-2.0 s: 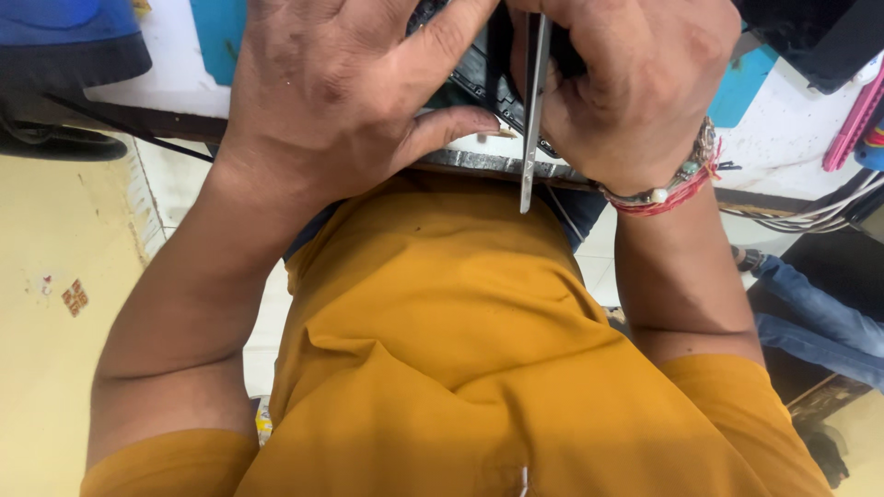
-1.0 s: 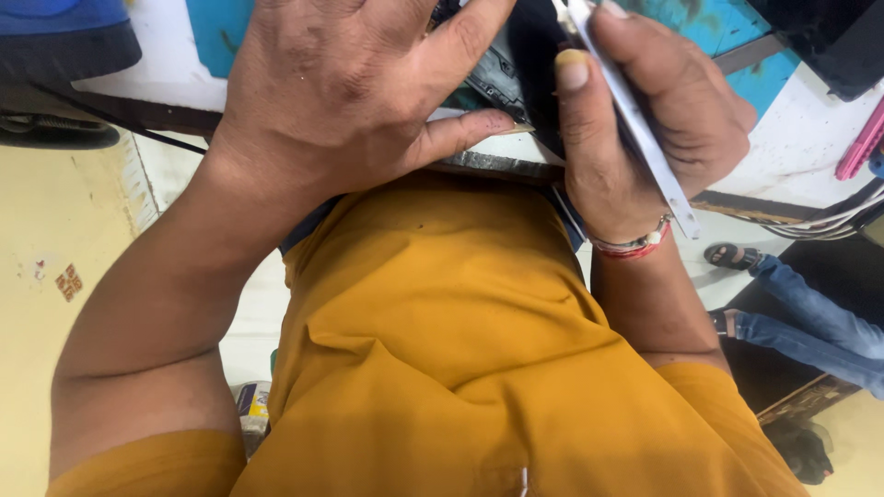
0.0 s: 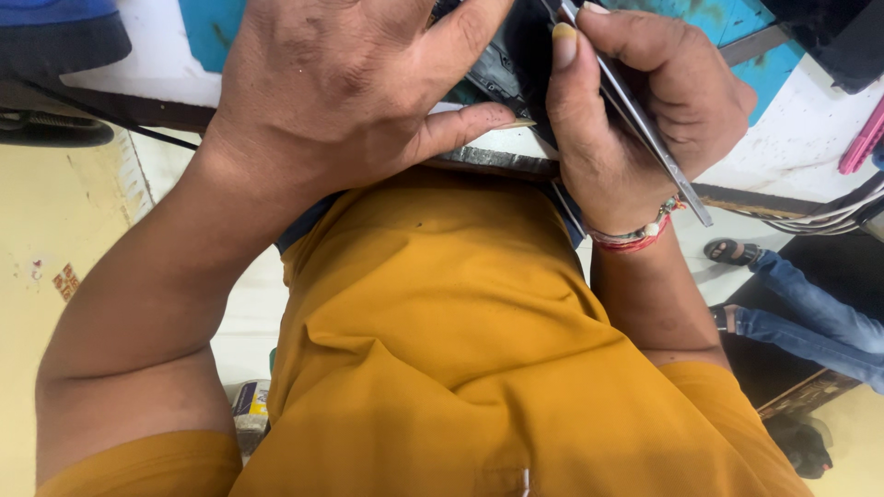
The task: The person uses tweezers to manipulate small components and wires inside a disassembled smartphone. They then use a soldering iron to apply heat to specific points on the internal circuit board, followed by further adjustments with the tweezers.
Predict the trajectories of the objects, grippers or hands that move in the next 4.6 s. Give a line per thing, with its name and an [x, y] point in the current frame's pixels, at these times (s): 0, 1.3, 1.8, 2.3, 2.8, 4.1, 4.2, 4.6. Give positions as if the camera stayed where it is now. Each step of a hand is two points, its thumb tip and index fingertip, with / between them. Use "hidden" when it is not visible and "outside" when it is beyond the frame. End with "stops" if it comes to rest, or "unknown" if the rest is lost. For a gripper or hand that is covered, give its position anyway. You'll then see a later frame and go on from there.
metal tweezers: [628, 105] [657, 82] [667, 76] [677, 70] [786, 39] [770, 111] [772, 122] [639, 189]
disassembled smartphone: [508, 55] [523, 56] [521, 55] [524, 54] [493, 11] outside stops
left hand: [463, 126]/outside [465, 118]/outside [465, 119]/outside [466, 121]/outside [440, 66]/outside [580, 9]/[537, 34] [587, 18]/[550, 31] [560, 138]/[635, 97]
right hand: [573, 31]/[596, 20] [584, 36]/[624, 12] [602, 43]/[613, 9] [604, 35]/[609, 17] [732, 21]/[730, 5] [748, 77]/[782, 43] [729, 77]/[753, 45] [577, 144]/[622, 135]

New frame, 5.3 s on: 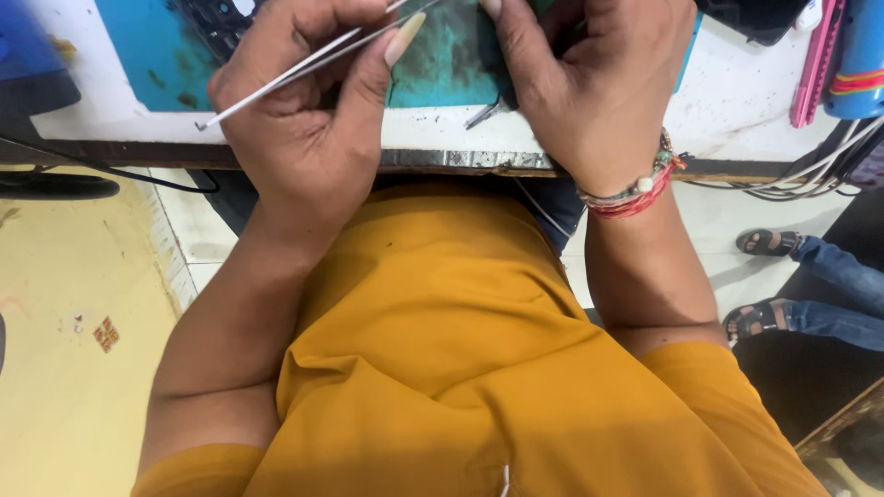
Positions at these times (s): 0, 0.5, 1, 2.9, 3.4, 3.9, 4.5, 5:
metal tweezers: [325, 57] [371, 35] [374, 24] [443, 32] [428, 21] [447, 25] [448, 40] [446, 42]
soldering iron: hidden hidden hidden hidden hidden [650, 123] [609, 129] [601, 121]
left hand: [399, 32]/[380, 21] [436, 27]/[426, 2] [443, 14]/outside [480, 31]/[476, 2] [472, 8]/outside [496, 1]/outside [499, 8]/outside [499, 8]/outside
right hand: outside/[536, 17] outside/[536, 12] outside unknown

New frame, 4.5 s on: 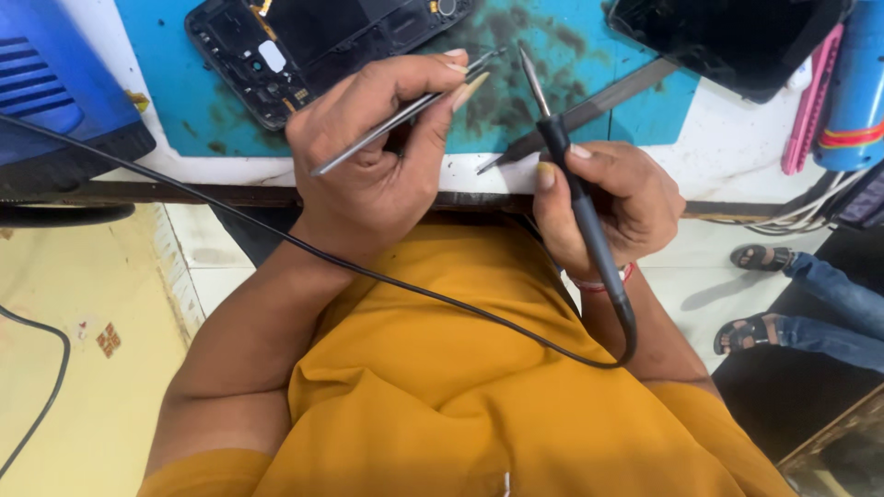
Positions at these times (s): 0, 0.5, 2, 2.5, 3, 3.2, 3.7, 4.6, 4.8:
soldering iron: [575, 186] [567, 179] [564, 176] stops
right hand: [554, 159]/[581, 147] [539, 155]/[568, 153] stops

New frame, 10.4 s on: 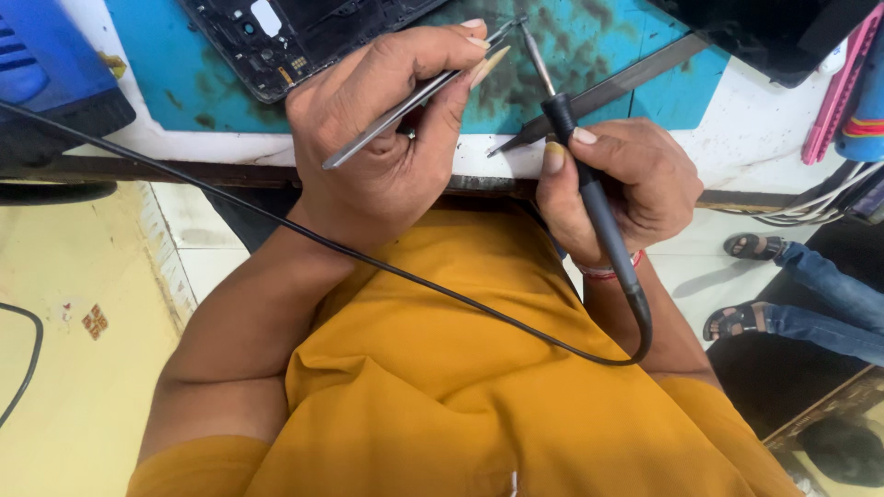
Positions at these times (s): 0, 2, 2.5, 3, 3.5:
metal tweezers: [420, 94] [433, 110] [378, 112] hidden hidden
disassembled smartphone: [318, 18] [318, 18] [318, 18] [318, 18] [378, 40]
left hand: [476, 63]/[466, 50] [466, 95]/[452, 70] [442, 102]/[422, 68] outside/[571, 9] [354, 126]/[265, 31]

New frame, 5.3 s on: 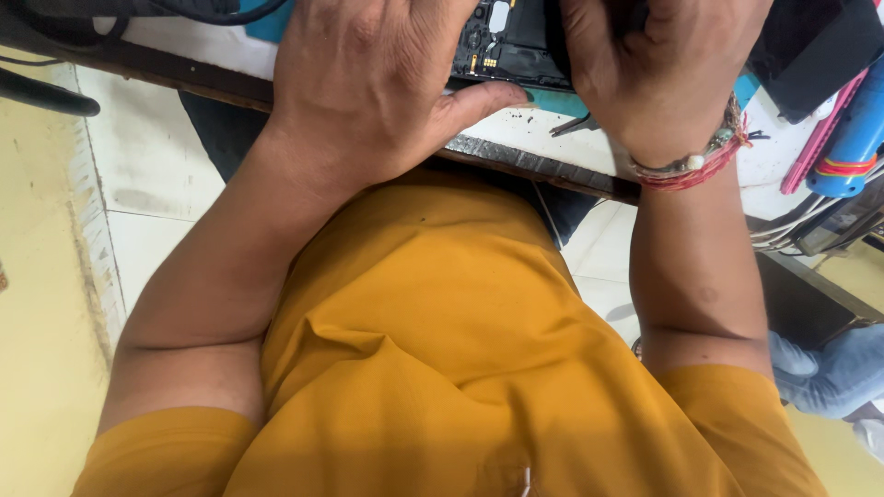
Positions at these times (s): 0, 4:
left hand: [501, 113]/outside [489, 101]/[483, 18]

